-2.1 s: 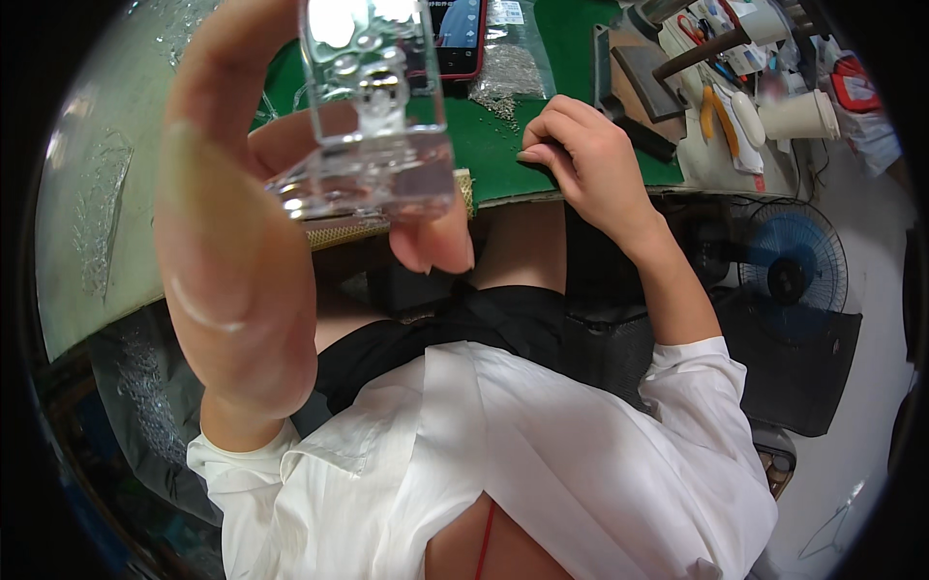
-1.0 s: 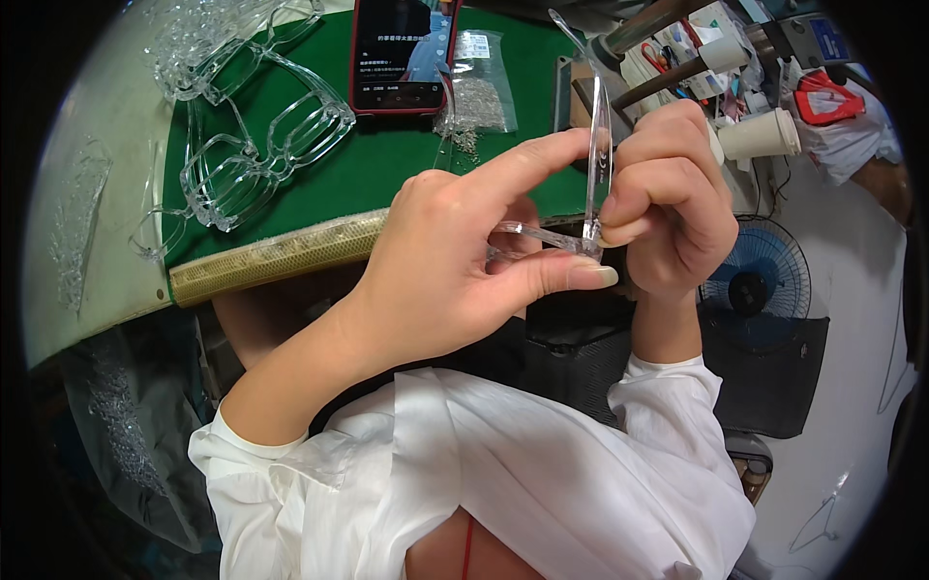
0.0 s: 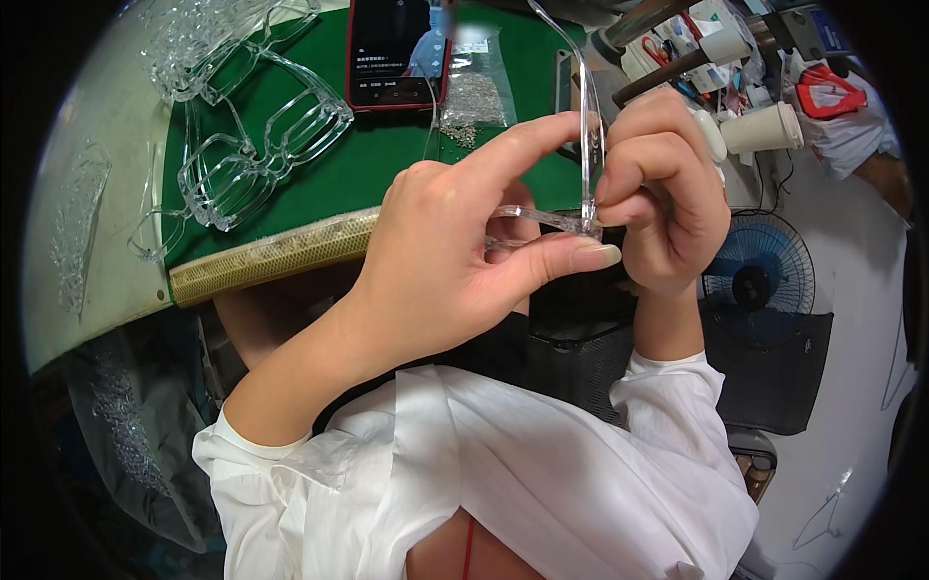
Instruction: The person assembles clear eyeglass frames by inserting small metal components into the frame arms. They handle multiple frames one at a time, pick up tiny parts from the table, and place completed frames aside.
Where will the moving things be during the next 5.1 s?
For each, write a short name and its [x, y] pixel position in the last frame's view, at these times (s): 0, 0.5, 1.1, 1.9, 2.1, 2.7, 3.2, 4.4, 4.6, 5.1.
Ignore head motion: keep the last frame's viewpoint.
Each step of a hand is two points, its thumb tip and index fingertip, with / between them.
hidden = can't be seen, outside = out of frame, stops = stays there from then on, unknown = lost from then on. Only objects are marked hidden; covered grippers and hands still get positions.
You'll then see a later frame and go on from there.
clear eyeglass frame: [559, 217] [554, 210] [454, 160] [479, 183] [519, 213] [552, 225] [605, 157] [700, 81] [691, 58] [173, 276]
left hand: [571, 263]/[566, 128] [563, 250]/[556, 93] [510, 206]/[433, 25] [516, 223]/[480, 47] [538, 250]/[524, 87] [555, 260]/[562, 115] [608, 178]/[616, 67] [703, 85]/[699, 83] [694, 85]/[688, 57] [90, 191]/[79, 118]
right hand: [578, 211]/[603, 179] [624, 167]/[625, 147] [502, 174]/[509, 169] [500, 174]/[509, 169] [558, 168]/[560, 160] [589, 207]/[611, 183] [669, 148]/[624, 118] unknown

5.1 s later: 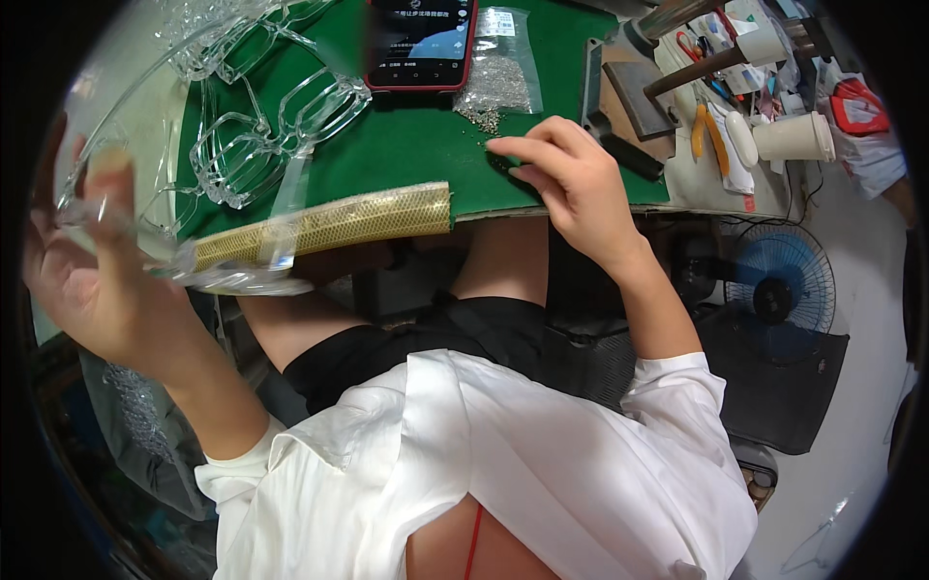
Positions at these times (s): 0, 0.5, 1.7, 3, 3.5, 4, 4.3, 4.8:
clear eyeglass frame: [174, 261] [187, 255] [582, 259] [599, 257] [598, 256] [596, 258] [618, 223] [784, 119]
left hand: [91, 183]/[80, 112] [196, 246]/[229, 72] [616, 296]/[596, 137] [646, 305]/[606, 153] [642, 298]/[608, 152] [640, 304]/[611, 156] [654, 261]/[615, 101] [677, 125]/[660, 105]
right hand: [523, 170]/[509, 151] [515, 152]/[524, 149] [607, 233]/[633, 195] [624, 247]/[641, 200] [621, 237]/[642, 197] [623, 249]/[648, 188] [625, 200]/[642, 154] [751, 102]/[731, 85]

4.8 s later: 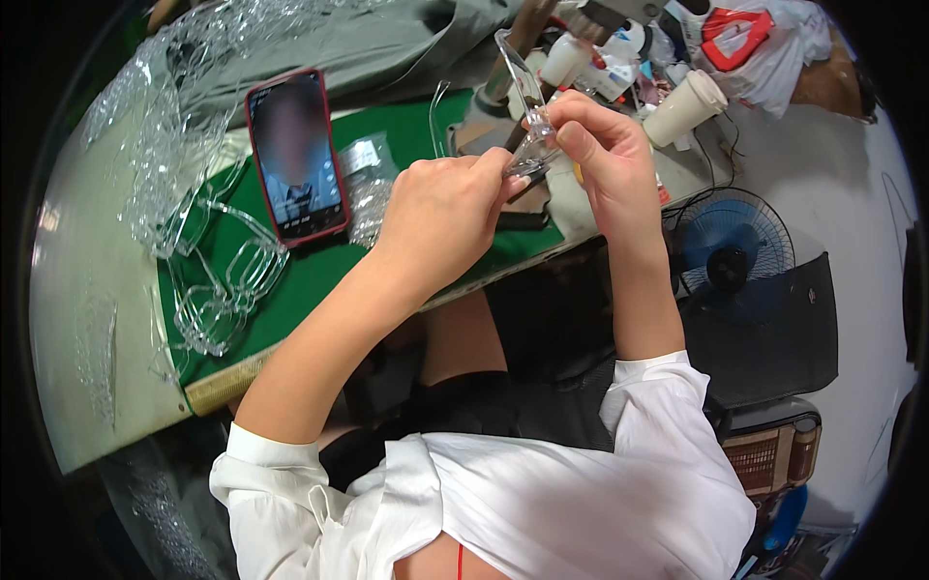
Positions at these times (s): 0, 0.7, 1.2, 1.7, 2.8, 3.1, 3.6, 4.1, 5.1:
clear eyeglass frame: [531, 152] [582, 77] [576, 79] [122, 446] [85, 360] [75, 371] [80, 395] stops
clear eyeglass frame: [192, 341] [192, 341] [192, 341] [192, 341] [192, 341] [192, 341] [192, 341] [130, 410] [295, 419]
left hand: [516, 182]/[497, 172] [562, 114]/[532, 126] [561, 113]/[536, 123] [132, 456]/[144, 429] [76, 392]/[77, 364] [56, 393]/[57, 370] [180, 284]/[184, 288] [52, 368]/[77, 310] [327, 446]/[251, 334]
right hand: [556, 130]/[539, 123] [750, 32]/[731, 8] unknown

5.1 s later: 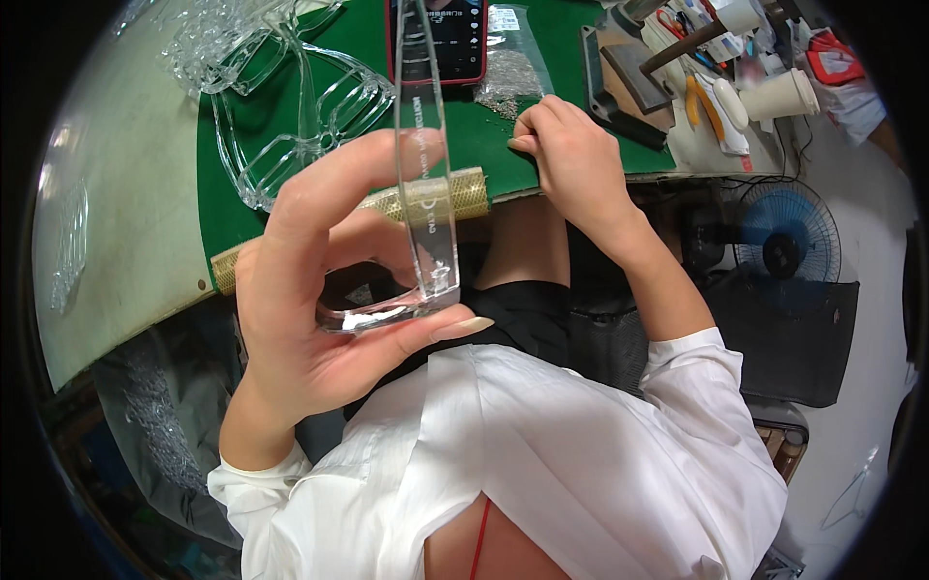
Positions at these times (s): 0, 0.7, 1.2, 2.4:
clear eyeglass frame: [406, 290] [585, 231] [583, 228] [654, 137]
left hand: [455, 332]/[399, 141] [599, 265]/[591, 119] [597, 266]/[587, 122] [657, 161]/[647, 48]
right hand: [519, 137]/[533, 136] [616, 205]/[634, 171] [612, 205]/[628, 173] [696, 139]/[673, 97]

